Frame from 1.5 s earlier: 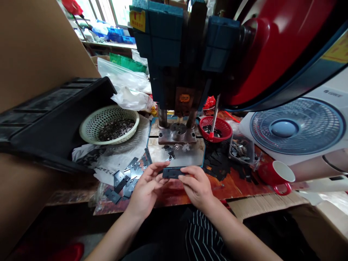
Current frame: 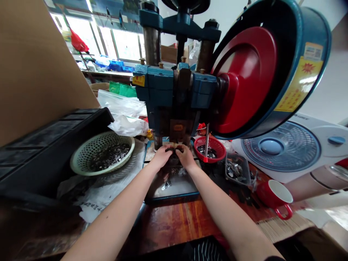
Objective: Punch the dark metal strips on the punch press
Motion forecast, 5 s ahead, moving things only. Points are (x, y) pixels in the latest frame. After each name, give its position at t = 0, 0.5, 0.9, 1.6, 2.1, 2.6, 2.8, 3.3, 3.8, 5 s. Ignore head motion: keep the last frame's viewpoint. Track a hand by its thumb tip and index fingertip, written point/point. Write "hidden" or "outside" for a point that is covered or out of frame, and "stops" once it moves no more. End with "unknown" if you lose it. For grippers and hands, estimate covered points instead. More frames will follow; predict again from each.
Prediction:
small shiny metal piece: (166, 184) (166, 184) (166, 184) (158, 177) (168, 169) (166, 169) (165, 171) (168, 171) (170, 150) (170, 150)
left hand: (172, 152)/(176, 148) (170, 151)/(172, 145) (162, 199)/(165, 188) (154, 182)/(154, 174) (165, 171)/(170, 166) (166, 172)/(168, 166) (167, 171)/(167, 165) (169, 173)/(170, 170) (170, 150)/(172, 149) (170, 149)/(171, 149)
right hand: (177, 150)/(175, 148) (178, 150)/(177, 147) (189, 183)/(186, 182) (182, 186)/(180, 181) (187, 192)/(182, 185) (187, 197)/(182, 195) (186, 176)/(182, 176) (174, 154)/(173, 153) (179, 154)/(176, 150) (175, 157)/(174, 152)

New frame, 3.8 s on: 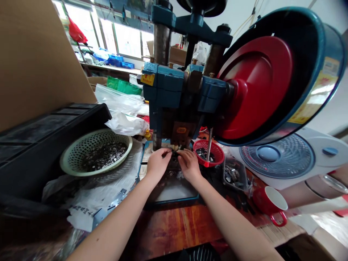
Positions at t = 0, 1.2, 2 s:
left hand: (170, 152)/(171, 151) (170, 151)/(171, 151) (163, 153)/(163, 150)
right hand: (179, 157)/(176, 152) (175, 160)/(173, 154) (198, 162)/(190, 160)

